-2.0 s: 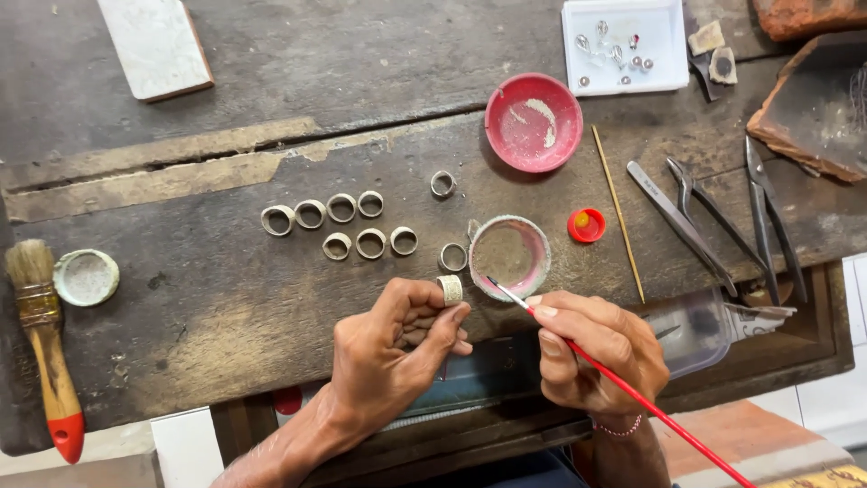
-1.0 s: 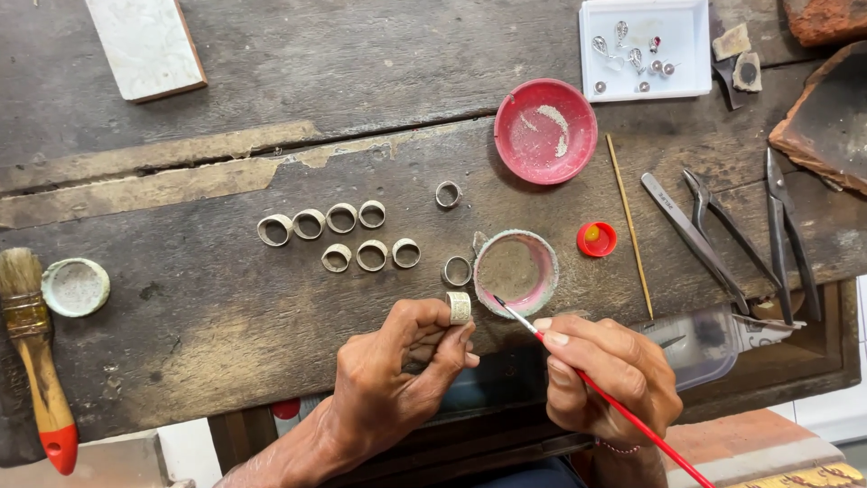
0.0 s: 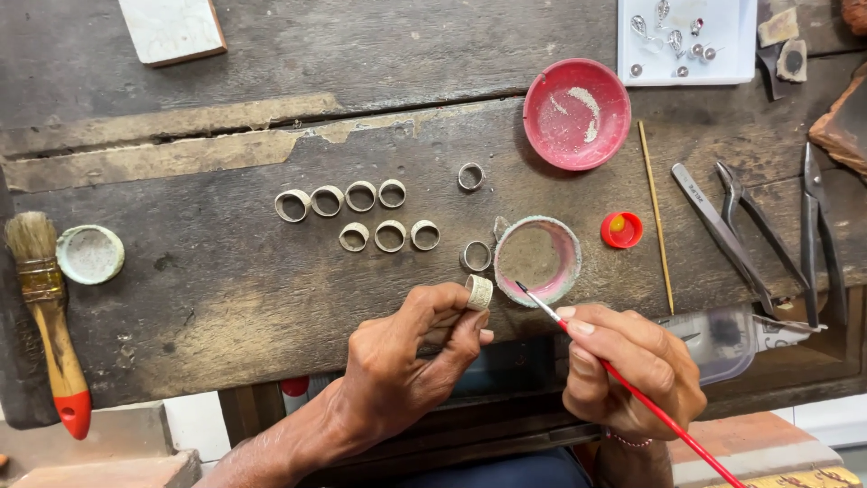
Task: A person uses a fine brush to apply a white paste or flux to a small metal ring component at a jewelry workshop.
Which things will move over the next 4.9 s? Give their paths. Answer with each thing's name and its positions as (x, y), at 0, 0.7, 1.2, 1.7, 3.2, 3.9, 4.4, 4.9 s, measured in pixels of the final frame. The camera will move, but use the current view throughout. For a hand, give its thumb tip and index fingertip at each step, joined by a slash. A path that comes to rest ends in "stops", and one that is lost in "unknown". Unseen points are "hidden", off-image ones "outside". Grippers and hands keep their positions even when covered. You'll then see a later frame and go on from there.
fine red-handled paintbrush: (639, 396) (635, 384) (641, 389) (644, 378) (642, 321) (633, 319) (641, 333) (630, 356)
left hand: (480, 321)/(473, 307) (472, 316)/(464, 299) (464, 311)/(461, 290) (462, 311)/(465, 294) (465, 303)/(463, 280) (468, 306)/(464, 279) (462, 308)/(464, 283) (462, 311)/(462, 289)
right hand: (587, 348)/(586, 334) (596, 345)/(595, 338) (601, 343)/(598, 334) (603, 339)/(605, 329) (583, 296)/(585, 286) (575, 291)/(576, 282) (596, 312)/(598, 302) (587, 334)/(587, 316)

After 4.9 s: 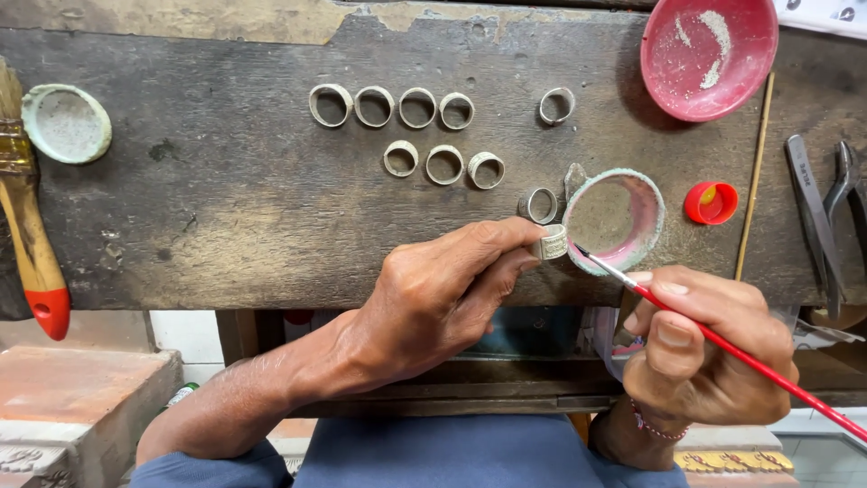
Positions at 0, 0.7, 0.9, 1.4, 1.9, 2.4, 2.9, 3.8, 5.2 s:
fine red-handled paintbrush: (725, 346) (718, 346) (719, 348) (719, 349) (722, 352) (719, 346) (720, 348) (722, 347) (705, 358)
right hand: (678, 313)/(671, 291) (668, 310)/(666, 297) (669, 308)/(667, 296) (672, 314)/(670, 300) (677, 320)/(675, 305) (676, 316)/(671, 301) (681, 328)/(680, 309) (673, 313)/(671, 296) (655, 315)/(651, 303)

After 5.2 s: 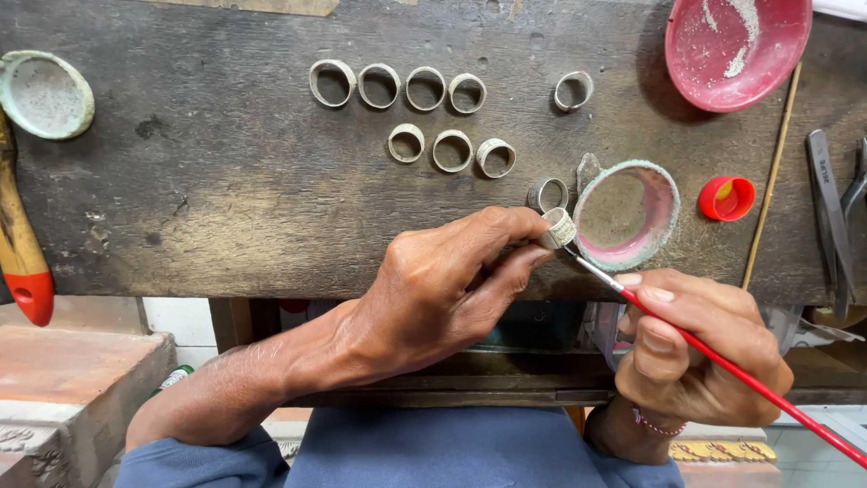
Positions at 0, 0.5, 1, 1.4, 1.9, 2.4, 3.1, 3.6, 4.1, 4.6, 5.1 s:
fine red-handled paintbrush: (718, 361) (717, 361) (718, 361) (727, 360) (731, 365) (732, 356) (734, 356) (749, 322) (737, 317) (741, 348) (732, 354)
left hand: (538, 255)/(543, 238) (539, 255)/(544, 237) (538, 255)/(543, 237) (537, 254)/(541, 230) (530, 252)/(542, 233) (533, 252)/(542, 231) (529, 248)/(547, 223) stops
right hand: (668, 314)/(663, 302) (670, 318)/(663, 302) (672, 327)/(672, 307) (680, 320)/(680, 306) (674, 312)/(674, 304) (684, 310)/(684, 304) (681, 314)/(685, 305) (685, 274)/(691, 265) (672, 265)/(672, 258) (693, 308)/(698, 303) (676, 310)/(669, 306)

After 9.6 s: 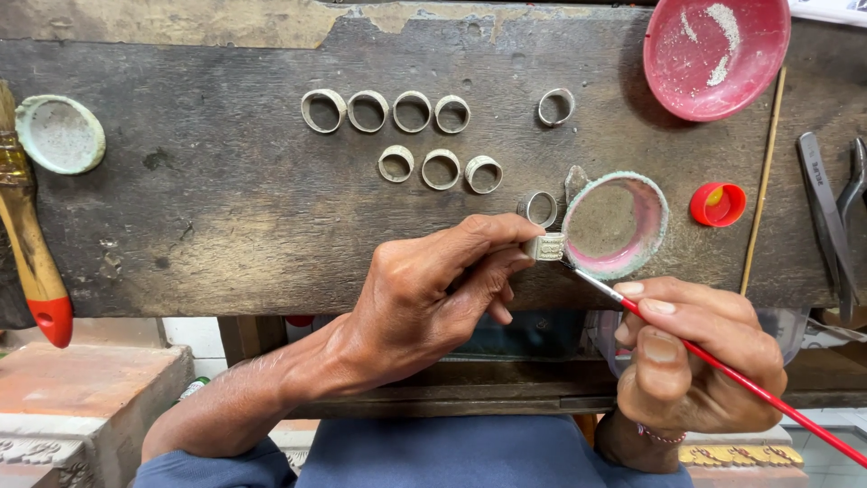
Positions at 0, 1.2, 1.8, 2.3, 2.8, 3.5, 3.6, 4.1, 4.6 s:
ornate patterned silver ring: (546, 247) (547, 247) (546, 245) (570, 273) (576, 283) (566, 287) (563, 286) (548, 261) (545, 258)
fine red-handled paintbrush: (719, 366) (726, 358) (710, 351) (666, 345) (650, 340) (640, 335) (638, 333) (676, 341) (731, 351)
left hand: (519, 267)/(534, 241) (519, 265)/(535, 241) (529, 268)/(540, 241) (548, 291)/(567, 268) (555, 301)/(577, 276) (551, 300)/(564, 276) (550, 298)/(559, 272) (533, 271)/(539, 247) (524, 263)/(534, 247)
right hand: (661, 323)/(663, 318) (673, 314)/(673, 310) (682, 310)/(676, 298) (617, 317)/(630, 282) (594, 306)/(613, 282) (588, 303)/(605, 276) (584, 306)/(602, 275) (649, 302)/(657, 294) (708, 310)/(724, 261)

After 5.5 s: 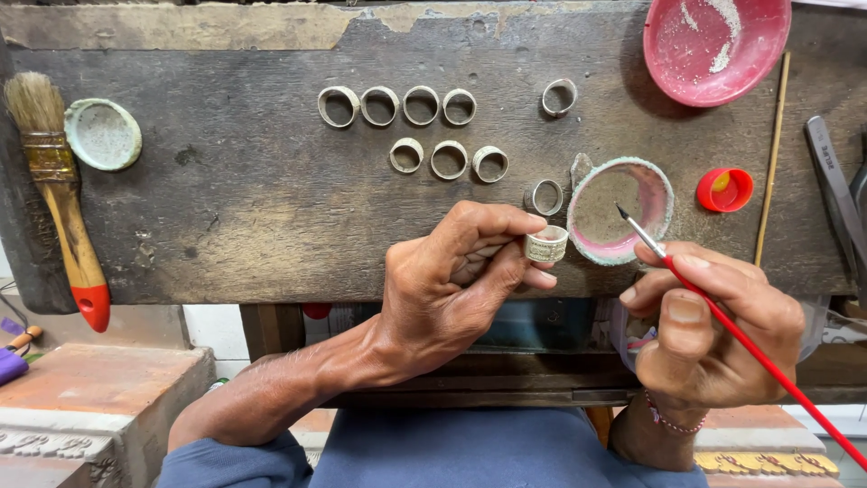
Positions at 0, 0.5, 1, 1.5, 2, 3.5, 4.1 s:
ornate patterned silver ring: (546, 244) (549, 246) (568, 264) (577, 270) (573, 273) (562, 258) (547, 233)
fine red-handled paintbrush: (742, 340) (738, 342) (737, 341) (731, 336) (732, 340) (736, 339) (740, 310)
left hand: (523, 251)/(533, 229) (527, 255)/(534, 233) (542, 273)/(551, 265) (551, 279)/(558, 275) (552, 283)/(555, 279) (548, 273)/(551, 265) (538, 261)/(530, 241)
right hand: (684, 287)/(677, 255) (683, 285)/(684, 262) (680, 281)/(671, 251) (692, 282)/(672, 255) (682, 281)/(674, 259) (683, 287)/(677, 258) (676, 266)/(681, 253)

